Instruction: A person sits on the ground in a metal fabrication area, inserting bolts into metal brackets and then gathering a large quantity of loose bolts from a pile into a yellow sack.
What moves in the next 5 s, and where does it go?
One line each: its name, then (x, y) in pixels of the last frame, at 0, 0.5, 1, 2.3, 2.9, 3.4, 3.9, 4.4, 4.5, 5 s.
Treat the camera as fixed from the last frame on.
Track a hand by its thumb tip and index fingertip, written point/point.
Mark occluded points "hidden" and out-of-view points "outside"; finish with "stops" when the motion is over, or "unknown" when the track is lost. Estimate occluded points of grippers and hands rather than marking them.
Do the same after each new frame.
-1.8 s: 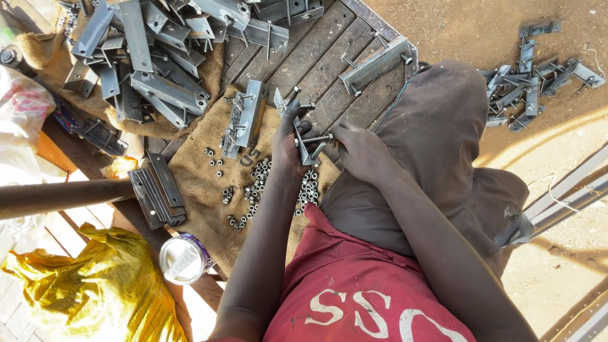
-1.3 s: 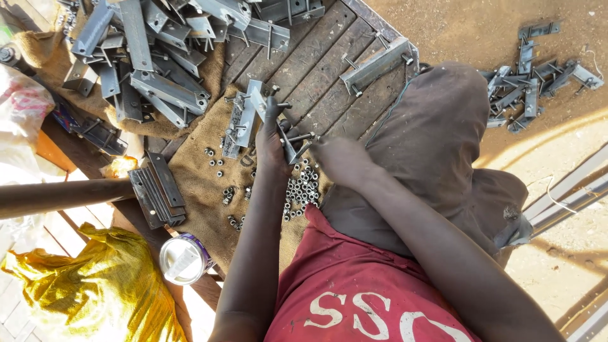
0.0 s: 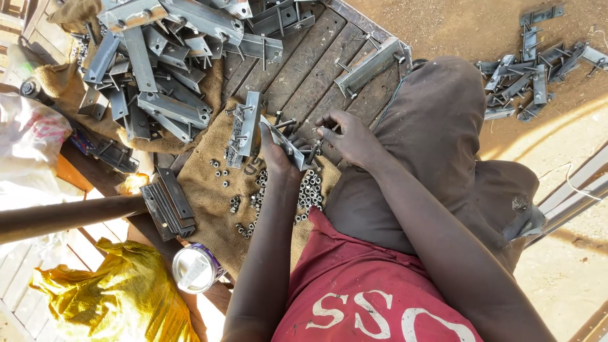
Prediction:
grey metal angle bracket with bolts: (286, 144) (296, 132) (281, 133) (279, 135) (282, 135) (280, 130) (282, 133) stops
left hand: (257, 121)/(288, 127) (266, 129)/(288, 126) (248, 123)/(280, 125) (244, 126)/(273, 126) (251, 126)/(278, 129) (250, 123)/(275, 121) (253, 118)/(275, 122) (252, 118)/(277, 121) (257, 119)/(277, 123) (260, 118)/(280, 121)
right hand: (320, 131)/(318, 125) (316, 149)/(316, 147) (314, 150)/(316, 139) (318, 154)/(314, 145) (319, 149)/(323, 158) (314, 156)/(312, 146) (320, 157)/(321, 136) (320, 158)/(331, 145) (328, 164)/(333, 152) (328, 164)/(333, 155)

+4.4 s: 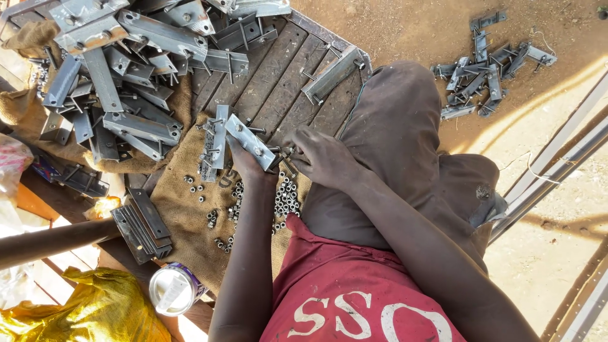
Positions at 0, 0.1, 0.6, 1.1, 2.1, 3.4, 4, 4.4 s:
grey metal angle bracket with bolts: (251, 143) (253, 141) (256, 141) (264, 138) (455, 119) hidden hidden hidden
left hand: (221, 131)/(247, 132) (226, 131)/(247, 134) (230, 131)/(250, 132) (239, 124)/(260, 127) (478, 86)/(479, 101) (411, 100)/(414, 90) (241, 138)/(222, 136) (295, 161)/(282, 168)
right hand: (291, 164)/(299, 151) (299, 170)/(302, 157) (300, 170)/(303, 160) (292, 166)/(292, 147) (447, 136)/(442, 142) (451, 137)/(449, 136) (431, 146)/(430, 145) (434, 143)/(431, 140)

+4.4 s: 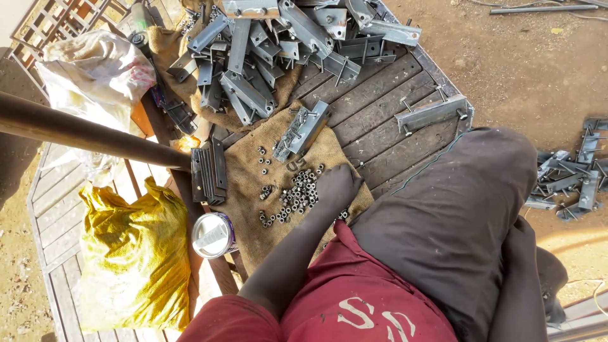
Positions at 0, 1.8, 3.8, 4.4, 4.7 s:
purple tin can with silver lid: (215, 235) (213, 250) (45, 213) (115, 162) (96, 172)
left hand: (360, 177)/(344, 177) (237, 230)/(204, 223) (52, 194)/(0, 201) (125, 140)/(98, 140) (106, 164)/(61, 155)
right hand: (506, 220)/(503, 216) (539, 183)/(531, 190) unknown

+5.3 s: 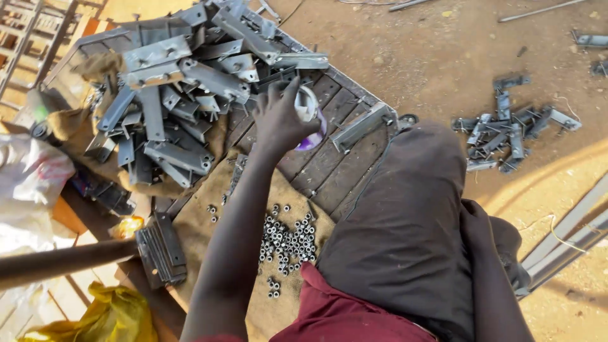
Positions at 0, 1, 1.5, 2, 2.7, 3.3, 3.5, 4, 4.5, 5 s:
purple tin can with silver lid: (304, 118) (332, 89) (300, 94) stops
yellow woven sack of bolts: (100, 317) (100, 317) (100, 317) outside outside outside outside (166, 303) (164, 306) (188, 299)
left hand: (316, 128)/(296, 81) (335, 100)/(298, 71) (92, 264)/(43, 293) (125, 288)/(120, 301) (73, 326)/(82, 335) outside (165, 313)/(171, 337) (216, 233)/(220, 252) (221, 247)/(221, 257) (225, 256)/(209, 254)

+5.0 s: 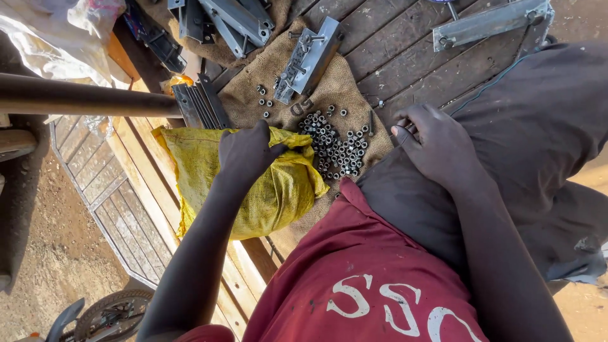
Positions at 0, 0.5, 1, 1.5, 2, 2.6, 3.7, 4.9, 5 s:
yellow woven sack of bolts: (242, 181) (228, 176) (227, 174) (227, 189) (210, 200) (266, 136) (284, 143) (287, 144) (293, 137)
left hand: (283, 148)/(267, 142) (267, 103)/(275, 111) (250, 98)/(257, 103) (254, 97)/(268, 112) (236, 89)/(256, 111) (280, 20)/(302, 38) (320, 100)/(319, 114) (318, 71)/(313, 80) (321, 81)/(314, 86)
right hand: (397, 133)/(401, 118) (341, 152)/(341, 140) (289, 158)/(285, 141) (294, 175)/(301, 165) (263, 178)/(266, 176) (328, 124)/(330, 111) (346, 77)/(347, 71) (355, 60)/(363, 60) (368, 69)/(374, 68)

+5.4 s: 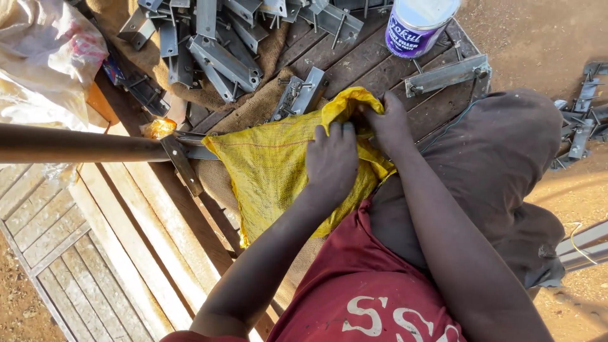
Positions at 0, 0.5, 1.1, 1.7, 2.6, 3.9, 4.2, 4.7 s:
left hand: (351, 149)/(349, 132) (365, 154)/(357, 156) (368, 173)/(354, 174) (369, 149)/(364, 147) (370, 187)/(364, 184) (371, 186)/(363, 181) (373, 204)/(365, 197) (343, 174)/(333, 177)
right hand: (361, 106)/(371, 107) (359, 102)/(363, 106) (364, 98)/(366, 102) (377, 109)/(376, 109) (362, 95)/(361, 95) (373, 111)/(370, 107) (373, 107)/(370, 106) (374, 112)/(380, 107)

